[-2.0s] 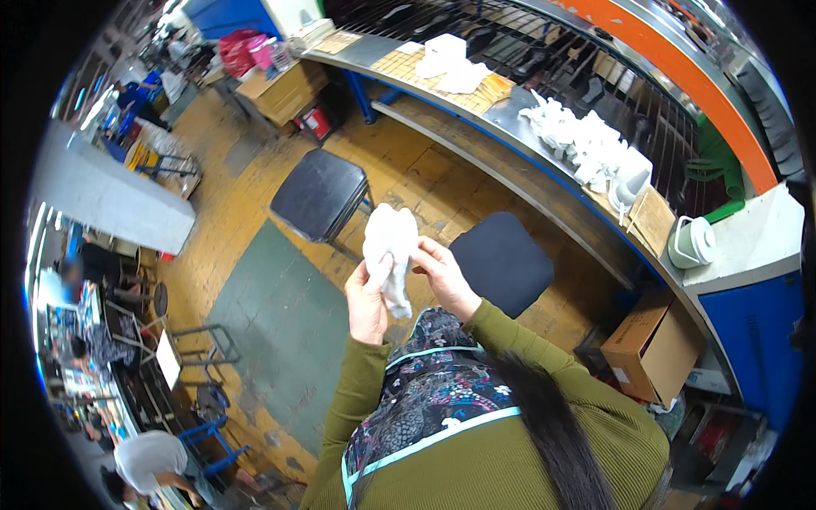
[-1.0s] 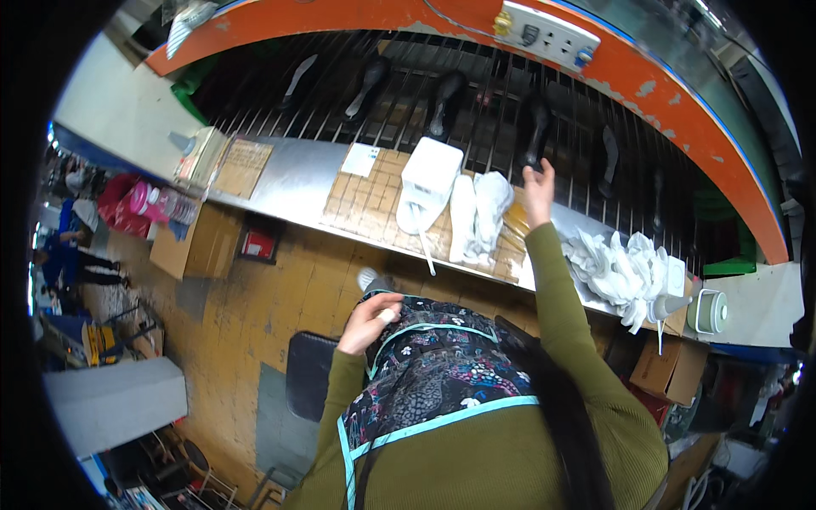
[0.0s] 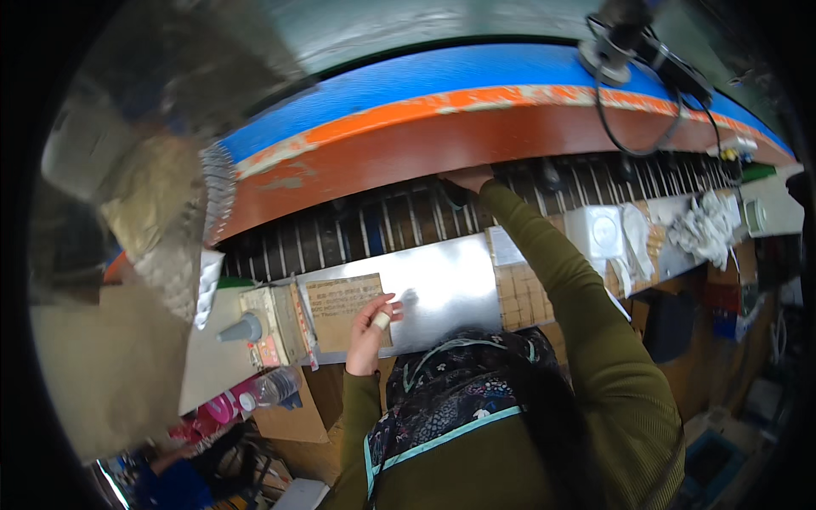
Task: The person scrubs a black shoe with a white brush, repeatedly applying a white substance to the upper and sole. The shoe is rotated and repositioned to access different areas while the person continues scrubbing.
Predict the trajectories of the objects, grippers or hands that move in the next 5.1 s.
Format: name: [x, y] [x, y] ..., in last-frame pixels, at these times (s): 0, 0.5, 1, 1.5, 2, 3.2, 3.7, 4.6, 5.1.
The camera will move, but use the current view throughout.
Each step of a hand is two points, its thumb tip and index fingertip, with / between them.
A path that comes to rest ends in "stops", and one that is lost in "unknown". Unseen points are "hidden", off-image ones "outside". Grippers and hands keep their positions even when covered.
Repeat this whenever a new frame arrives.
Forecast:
black shoe on teal last: [455, 191] [494, 323] [519, 348] [452, 376] [546, 363] [627, 301] [612, 297] [634, 322] [624, 312]
white brush: [617, 303] [617, 303] [614, 278] [606, 280] [602, 275] [670, 351] [680, 305] [689, 305] [671, 330]
left hand: [387, 306]/[392, 294] [472, 355]/[495, 280] [506, 463]/[443, 323] [475, 420]/[433, 349] [537, 373]/[526, 305] [610, 320]/[591, 247] [600, 311]/[588, 260] [624, 322]/[637, 323] [616, 305]/[629, 317]
right hand: [437, 180]/[443, 149] [566, 306]/[573, 272] [610, 283]/[609, 270] [606, 282]/[606, 277] [606, 276]/[605, 273] [662, 340]/[670, 331] [669, 291]/[679, 280] [680, 283]/[685, 275] [672, 302]/[673, 299]

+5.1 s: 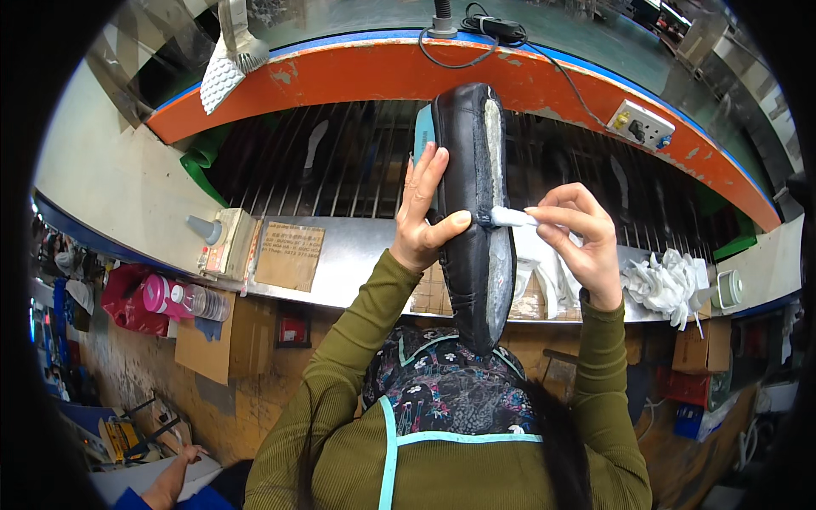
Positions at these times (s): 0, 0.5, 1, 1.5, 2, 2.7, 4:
black shoe on teal last: [472, 214] [464, 210] [433, 208] [450, 215] [441, 217] [460, 220] [456, 245]
white brush: [514, 218] [528, 220] [503, 201] [513, 224] [499, 279] [505, 218] [503, 250]
left hand: [470, 217]/[467, 206] [466, 212]/[467, 203] [435, 205]/[419, 195] [437, 208]/[438, 195] [442, 217]/[438, 205] [458, 221]/[463, 216] [455, 236]/[453, 196]
right hand: [539, 228]/[529, 210] [537, 231]/[529, 221] [517, 224]/[508, 212] [526, 244]/[521, 235] [512, 293]/[506, 276] [527, 237]/[522, 219] [526, 270]/[521, 254]

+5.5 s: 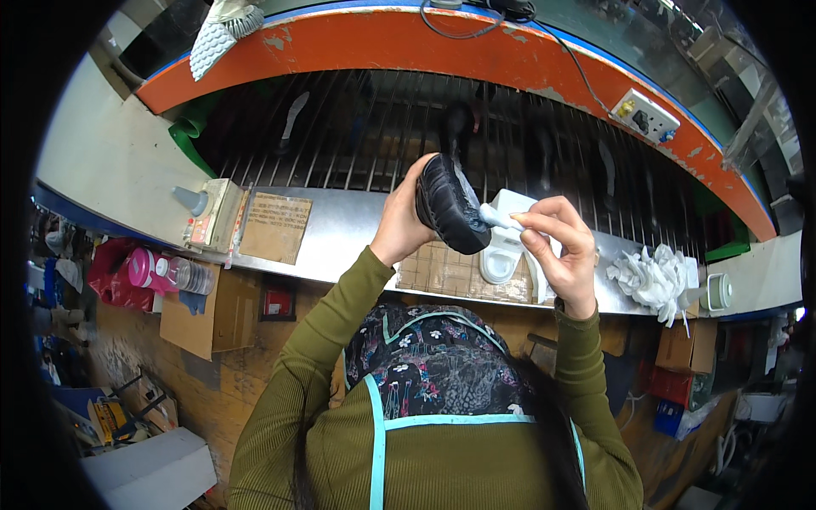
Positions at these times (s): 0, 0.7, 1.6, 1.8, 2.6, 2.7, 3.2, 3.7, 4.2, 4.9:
black shoe on teal last: [450, 204] [466, 227] [345, 215] [344, 229] [467, 213] [466, 215] [441, 211] [426, 206] [425, 206] [430, 211]
white brush: [505, 221] [485, 192] [512, 270] [513, 276] [510, 208] [507, 197] [485, 132] [479, 136] [473, 152] [477, 143]
left hand: [457, 230]/[436, 155] [473, 296]/[481, 237] [269, 217]/[338, 169] [291, 202]/[377, 200] [447, 220]/[457, 184] [448, 230]/[456, 188] [429, 235]/[430, 184] [411, 230]/[419, 182] [406, 207]/[423, 179] [409, 191]/[432, 181]
right hand: [520, 233]/[515, 214] [502, 204]/[495, 186] [521, 277]/[522, 277] [524, 279]/[525, 282] [525, 226]/[530, 211] [519, 215]/[524, 200] [502, 151]/[505, 137] [497, 146]/[498, 132] [492, 159]/[492, 146] [498, 153]/[499, 140]

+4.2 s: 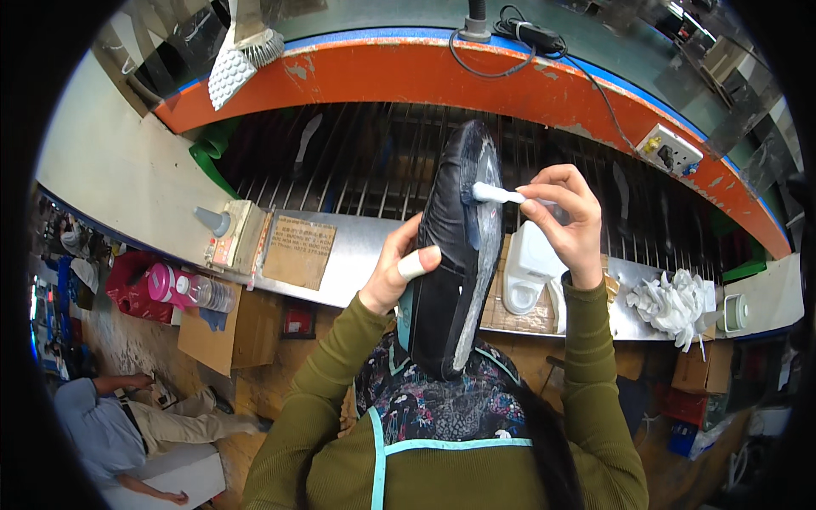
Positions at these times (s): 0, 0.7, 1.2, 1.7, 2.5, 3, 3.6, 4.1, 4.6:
black shoe on teal last: [454, 249] [459, 254] [458, 253] [452, 250] [438, 248] [439, 246] [430, 233] [434, 231] [448, 246]
white brush: [502, 195] [507, 186] [507, 213] [499, 238] [490, 281] [489, 246] [488, 285] [495, 304] [501, 293]
left hand: [436, 253]/[451, 219] [439, 236]/[460, 221] [437, 231]/[458, 218] [433, 226]/[451, 213] [409, 230]/[425, 216] [420, 238]/[429, 215] [412, 219]/[422, 201] [412, 202]/[423, 192] [428, 197]/[450, 207]
right hand: [521, 203]/[522, 190] [527, 196]/[528, 184] [525, 220]/[526, 207] [518, 247]/[522, 233] [508, 294]/[508, 284] [508, 261]/[513, 249] [504, 295]/[505, 285] [510, 311]/[512, 300] [517, 301]/[518, 290]

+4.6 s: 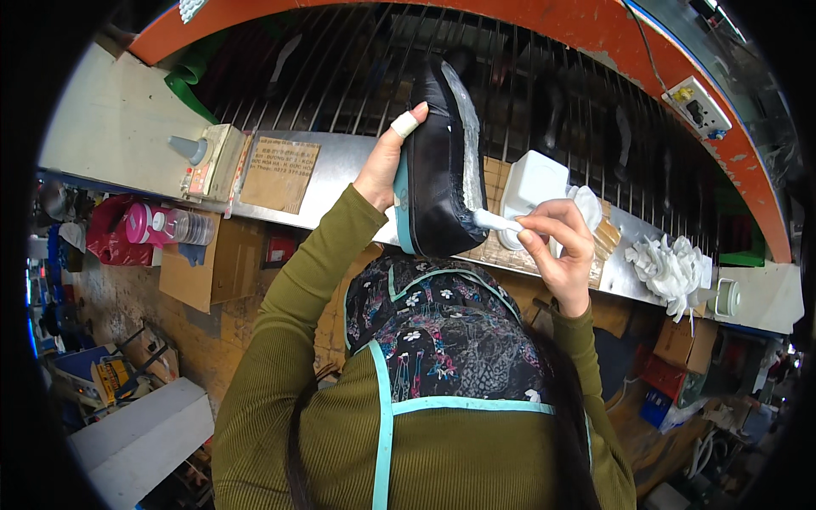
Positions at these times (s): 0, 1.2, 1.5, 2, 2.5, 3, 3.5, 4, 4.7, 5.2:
black shoe on teal last: [442, 163] [464, 241] [460, 252] [395, 169] [381, 92] hidden hidden hidden hidden hidden
black shoe on teal last: hidden hidden hidden hidden hidden hidden [444, 110] [428, 214] [398, 137] [487, 213]
white brush: [501, 222] [464, 213] [447, 219] [499, 155] [449, 106] [475, 135] [502, 166] [529, 203] [525, 237] [567, 203]
left hand: [423, 105]/[448, 121] [462, 231]/[499, 258] [457, 236]/[497, 267] [350, 146]/[397, 134] [302, 152]/[330, 138] [286, 177]/[301, 173] [349, 156]/[365, 158] [390, 228]/[431, 210] [400, 235]/[307, 68] [478, 194]/[466, 163]
right hand: [518, 233]/[521, 220] [487, 205]/[479, 192] [467, 208]/[457, 198] [464, 188]/[478, 174] [428, 90]/[442, 97] [379, 101]/[397, 77] [437, 107]/[467, 102] [526, 218]/[525, 221] [532, 245]/[534, 244] [568, 232]/[573, 222]

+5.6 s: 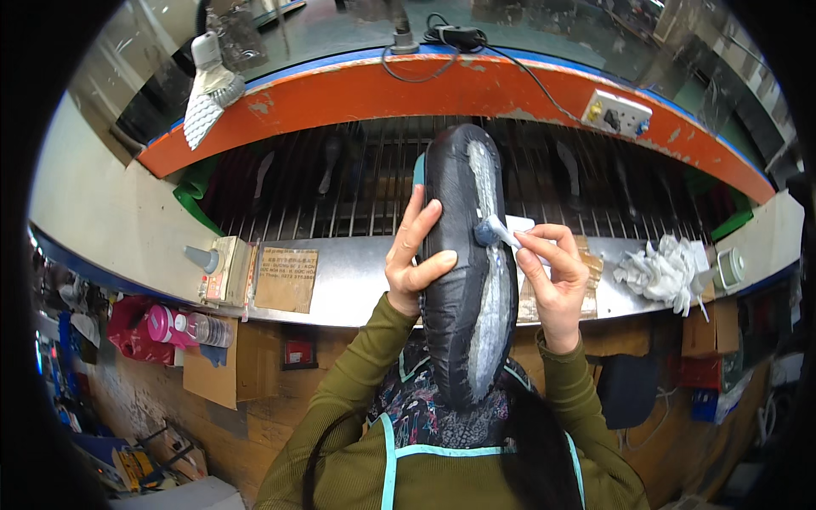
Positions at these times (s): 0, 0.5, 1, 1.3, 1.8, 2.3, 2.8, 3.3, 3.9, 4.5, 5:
black shoe on teal last: [468, 265] [445, 272] [434, 269] [436, 266] [442, 259] [444, 246] [431, 244] [427, 240] [420, 239] [431, 263] [429, 275]
white brush: [504, 233] [484, 161] [476, 181] [475, 210] [483, 238] [500, 217] [489, 287] [480, 247] [478, 278] [520, 293] [515, 291]
left hand: [460, 263]/[452, 258] [442, 271]/[435, 264] [431, 267]/[424, 264] [432, 265]/[424, 253] [435, 254]/[428, 241] [441, 244]/[436, 240] [442, 249]/[436, 246] [435, 246]/[432, 245] [428, 241]/[424, 233] [425, 254]/[421, 236] [424, 267]/[412, 241]
right hand: [516, 255]/[518, 233] [500, 180]/[498, 157] [493, 193]/[486, 176] [496, 219]/[490, 202] [501, 248]/[497, 231] [512, 243]/[509, 226] [497, 301]/[495, 284] [498, 262]/[494, 244] [497, 284]/[491, 270] [528, 305]/[527, 298] [525, 298]/[526, 296]

